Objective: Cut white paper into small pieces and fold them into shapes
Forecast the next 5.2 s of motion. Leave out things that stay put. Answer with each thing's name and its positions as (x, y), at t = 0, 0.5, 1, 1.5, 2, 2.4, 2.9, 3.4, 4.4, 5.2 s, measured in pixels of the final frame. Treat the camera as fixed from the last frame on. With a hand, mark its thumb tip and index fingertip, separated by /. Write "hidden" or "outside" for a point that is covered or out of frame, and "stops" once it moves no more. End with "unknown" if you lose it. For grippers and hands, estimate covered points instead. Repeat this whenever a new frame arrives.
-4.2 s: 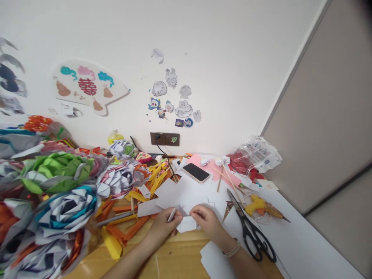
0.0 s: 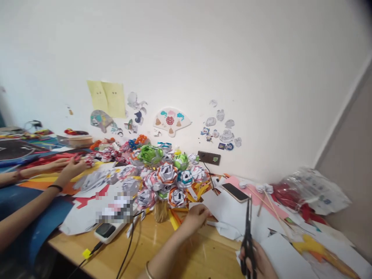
black-handled scissors: (248, 240) (243, 220) (237, 228) (228, 231) (231, 232) (230, 233) (230, 234) (229, 230) (236, 232) (237, 235)
small white paper strip: (210, 222) (212, 218) (218, 217) hidden hidden hidden hidden hidden hidden hidden
left hand: (211, 208)/(210, 218) (210, 203)/(209, 210) (215, 206)/(215, 213) (218, 211)/(217, 222) (219, 215)/(218, 223) (220, 215)/(218, 225) (220, 217)/(218, 226) (210, 207)/(209, 208) (232, 207)/(232, 210) (235, 205)/(233, 212)
right hand: (246, 252)/(243, 240) (244, 228)/(240, 219) (234, 238)/(231, 227) (232, 255)/(226, 236) (234, 252)/(230, 237) (235, 255)/(228, 234) (233, 255)/(228, 237) (235, 253)/(230, 236) (239, 243)/(236, 228) (237, 243)/(237, 226)

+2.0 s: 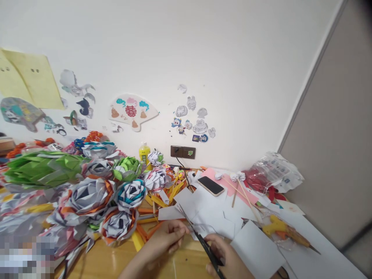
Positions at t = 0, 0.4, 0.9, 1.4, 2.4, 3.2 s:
black-handled scissors: (203, 243) (202, 245) (201, 246) (202, 238) (210, 237) (211, 242)
left hand: (188, 227)/(189, 235) (189, 228)/(189, 237) (189, 229)/(189, 238) (179, 217)/(179, 217) (205, 209)/(205, 213) (207, 208)/(206, 215)
right hand: (206, 271)/(202, 249) (207, 275)/(199, 247) (204, 276)/(199, 250) (208, 265)/(203, 245) (213, 251)/(209, 232) (210, 252)/(211, 230)

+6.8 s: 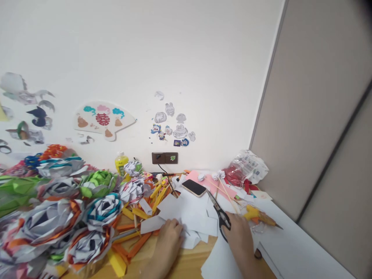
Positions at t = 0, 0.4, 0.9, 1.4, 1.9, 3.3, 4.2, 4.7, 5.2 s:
black-handled scissors: (220, 213) (224, 215) (229, 219) stops
left hand: (179, 237)/(184, 235) (179, 237)/(185, 232) (170, 223)/(172, 219) (180, 229)/(183, 229) (182, 228)/(183, 229) (183, 233)/(184, 241) (181, 232)/(184, 239) (181, 232)/(182, 242) (184, 232)/(182, 246)
right hand: (226, 225)/(225, 213) (235, 228)/(230, 217) (202, 230)/(196, 228) (193, 227)/(190, 229) (190, 229)/(190, 230) (192, 230)/(190, 230) (195, 242)/(189, 241) (191, 237)/(188, 240) (194, 237)/(188, 240)

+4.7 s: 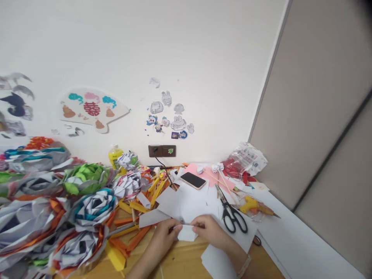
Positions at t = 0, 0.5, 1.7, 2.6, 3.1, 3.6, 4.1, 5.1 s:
folded white paper piece: (187, 232) (188, 235) (186, 238) (188, 242) (191, 229) (188, 234) (185, 222) (186, 229)
left hand: (182, 225)/(183, 234) (185, 225)/(183, 238) (187, 228)/(184, 239) (193, 233)/(183, 240) (196, 243)/(191, 239) (189, 228)/(187, 236) (179, 213)/(175, 225) (182, 223)/(179, 231)
right hand: (192, 229)/(189, 231) (194, 229)/(189, 232) (190, 231)/(186, 232) (192, 225)/(191, 216) (194, 215)/(193, 209) (190, 234)/(192, 238) (191, 222)/(193, 226) (190, 224)/(191, 228)

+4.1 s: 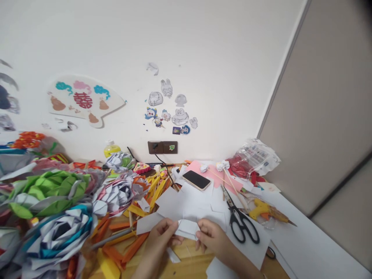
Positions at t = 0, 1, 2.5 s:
folded white paper piece: (188, 229) (189, 237) (190, 233)
left hand: (181, 221)/(177, 233) (184, 232)/(181, 239) (185, 228)/(184, 229)

